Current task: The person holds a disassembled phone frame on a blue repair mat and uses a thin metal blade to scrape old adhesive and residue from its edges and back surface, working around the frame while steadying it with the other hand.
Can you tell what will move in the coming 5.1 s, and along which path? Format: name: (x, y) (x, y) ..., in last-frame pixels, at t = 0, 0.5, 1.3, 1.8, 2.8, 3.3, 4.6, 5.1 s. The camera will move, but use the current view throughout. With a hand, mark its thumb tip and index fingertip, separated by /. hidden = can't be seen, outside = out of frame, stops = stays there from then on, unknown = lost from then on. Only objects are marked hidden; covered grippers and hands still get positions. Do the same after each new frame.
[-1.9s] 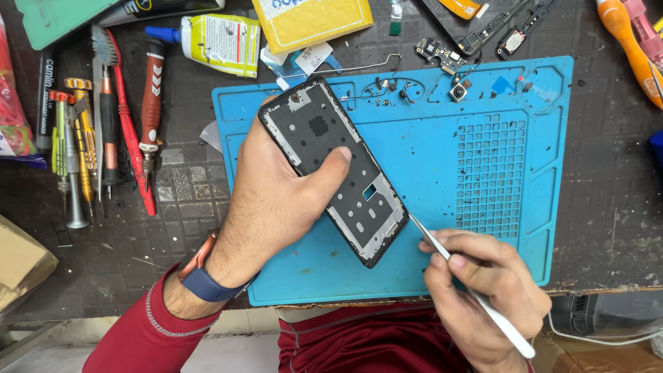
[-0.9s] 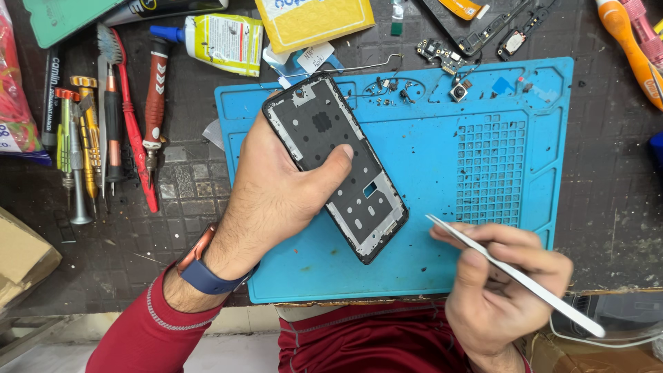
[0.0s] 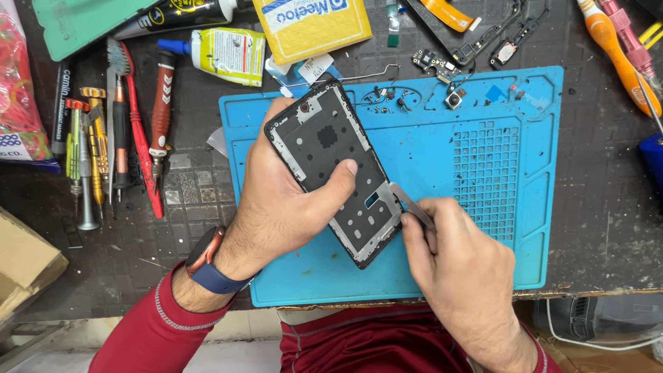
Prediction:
black phone frame: (338, 174) (337, 175) (338, 175) (333, 177) (351, 171) (364, 179) (402, 183) (414, 174)
metal tweezers: (427, 221) (476, 194) (425, 220) (418, 215) (540, 35) (551, 79) (493, 97) (452, 102)
left hand: (352, 167)/(334, 120) (351, 169)/(330, 118) (351, 168)/(328, 127) (350, 169)/(327, 126) (354, 156)/(349, 131) (367, 167)/(363, 130) (403, 172)/(388, 107) outside
right hand: (405, 219)/(424, 214) (468, 201)/(458, 221) (406, 219)/(423, 216) (411, 217)/(425, 208) (529, 51)/(511, 55) (499, 90)/(509, 80) (484, 143)/(474, 109) (445, 159)/(430, 138)

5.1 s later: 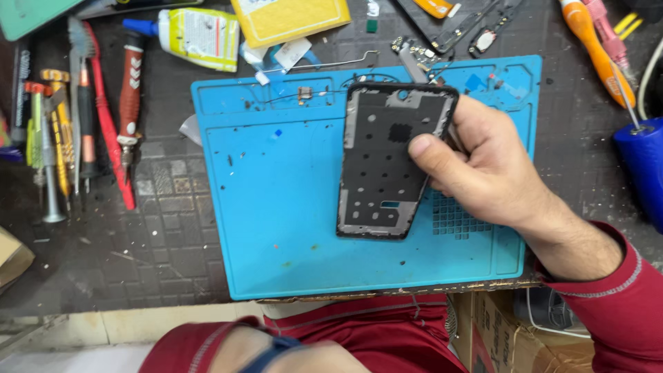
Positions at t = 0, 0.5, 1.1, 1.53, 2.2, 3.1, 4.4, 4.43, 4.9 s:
black phone frame: (390, 162) (386, 161) (397, 149) (419, 142) (373, 204) (347, 198) (341, 198) stops
metal tweezers: (427, 88) (424, 80) (434, 68) (463, 57) (519, 37) (488, 64) (476, 60) stops
left hand: outside outside/(413, 361) (408, 362)/(389, 337) (422, 156)/(342, 40) (392, 140)/(380, 133) (368, 129)/(314, 159) (361, 131)/(319, 160) (361, 131)/(319, 161) (364, 130)/(327, 155)
right hand: (420, 146)/(406, 125) (416, 141)/(399, 126) (432, 131)/(413, 118) (462, 123)/(438, 102) (518, 65)/(469, 71) (438, 100)/(439, 85) (424, 95)/(429, 86) (423, 95)/(429, 86) (421, 90)/(432, 87)

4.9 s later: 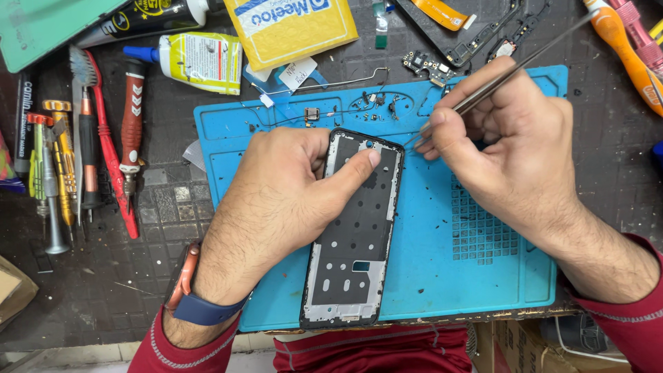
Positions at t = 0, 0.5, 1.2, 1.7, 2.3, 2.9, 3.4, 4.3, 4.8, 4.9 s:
black phone frame: (353, 230) (352, 224) (365, 234) (377, 243) (381, 246) (388, 243) (384, 235) (393, 236) (384, 224) (384, 220)
metal tweezers: (499, 79) (470, 76) (480, 113) (462, 139) (453, 148) (445, 150) (481, 117) (533, 72) (561, 52) (564, 50)
left hand: (377, 157)/(337, 183) (378, 156)/(335, 185) (388, 166)/(338, 197) (402, 179)/(356, 204) (407, 181)/(369, 202) (408, 177)/(374, 198) (402, 166)/(368, 192) (414, 164)/(406, 178) (401, 149)/(399, 161) (398, 146)/(396, 156)
right hand: (439, 111)/(451, 107) (432, 106)/(438, 105) (474, 131)/(471, 124) (439, 161)/(444, 150) (435, 165)/(444, 152) (435, 159)/(450, 142) (471, 136)/(468, 146) (532, 110)/(511, 118) (529, 87)/(526, 104) (527, 83)/(529, 98)

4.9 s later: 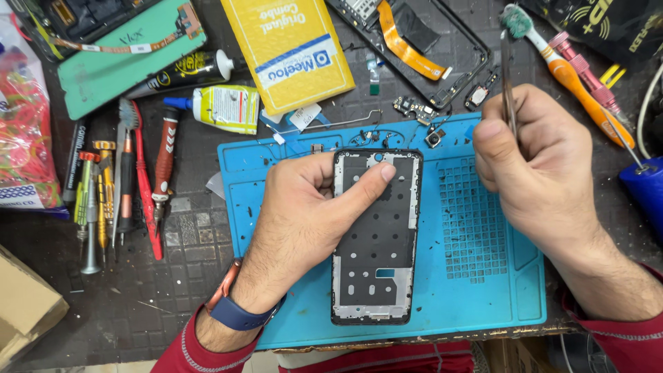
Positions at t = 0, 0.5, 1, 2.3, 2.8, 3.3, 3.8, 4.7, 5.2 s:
black phone frame: (376, 236) (372, 237) (372, 241) (374, 250) (366, 243) (364, 241) stops
metal tweezers: (509, 102) (505, 125) (505, 136) (596, 70) (520, 96) (480, 129) (476, 141) (467, 137) (460, 144)
left hand: (384, 176)/(385, 184) (382, 171)/(383, 182) (386, 173)/(373, 192) (392, 172)/(364, 199) (382, 186)/(364, 188) (378, 187)/(360, 189) (378, 185)/(362, 189) (377, 186)/(359, 195) (379, 184)/(361, 190)
right hand: (483, 126)/(489, 136) (459, 143)/(467, 140) (460, 147)/(460, 143) (550, 82)/(547, 61) (473, 137)/(463, 122) (429, 154)/(438, 140) (422, 166)/(432, 159) (418, 168)/(426, 165) (415, 177)/(425, 173)

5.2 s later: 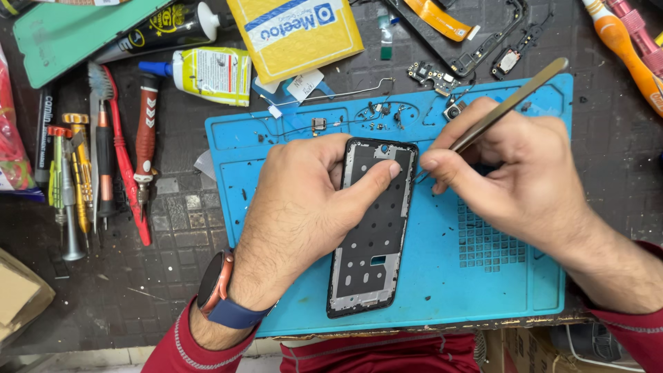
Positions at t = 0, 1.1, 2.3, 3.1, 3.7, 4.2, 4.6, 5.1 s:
black phone frame: (373, 227) (364, 238) (374, 241) (378, 236) (379, 234) (377, 233) (377, 230) (365, 234)
metal tweezers: (491, 119) (448, 217) (441, 236) (442, 243) (434, 236) (450, 223) (474, 215) (526, 125)
left hand: (393, 166)/(371, 173) (379, 160)/(370, 169) (394, 166)/(381, 180) (393, 165)/(384, 179) (397, 163)/(387, 177) (395, 161)/(383, 179) (397, 159)/(390, 174) (384, 160)/(349, 183)
right hand: (434, 158)/(445, 153) (444, 200)/(413, 186) (460, 222)/(440, 206) (463, 225)/(442, 199) (453, 231)/(437, 195) (458, 216)/(462, 200) (481, 204)/(486, 197) (472, 141)/(464, 135)

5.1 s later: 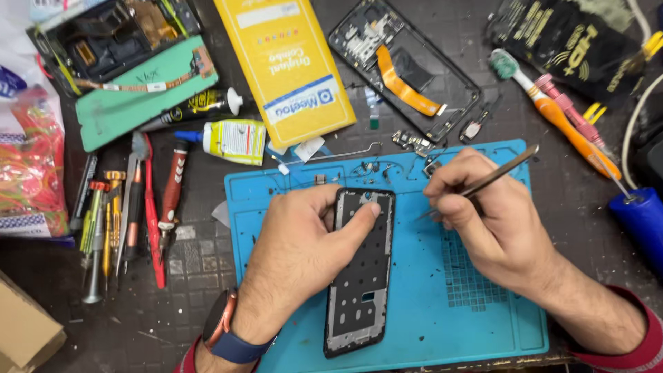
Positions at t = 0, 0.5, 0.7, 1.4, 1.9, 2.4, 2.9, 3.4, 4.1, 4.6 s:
metal tweezers: (479, 184) (458, 177) (457, 176) (453, 185) (447, 191) (445, 197) (447, 195) (460, 192) (451, 185) (442, 193)
left hand: (374, 211)/(347, 229) (373, 211)/(347, 224) (372, 212)/(347, 225) (372, 210)/(352, 220) (371, 209)/(350, 222) (371, 209)/(352, 219) stops
right hand: (440, 196)/(436, 191) (421, 212)/(429, 189) (421, 208)/(429, 190) (413, 219)/(423, 198) (408, 228)/(419, 208) (406, 235)/(412, 219) (408, 232)/(413, 218) (407, 212)/(417, 202) (407, 221)/(417, 211) (402, 230)/(410, 216)

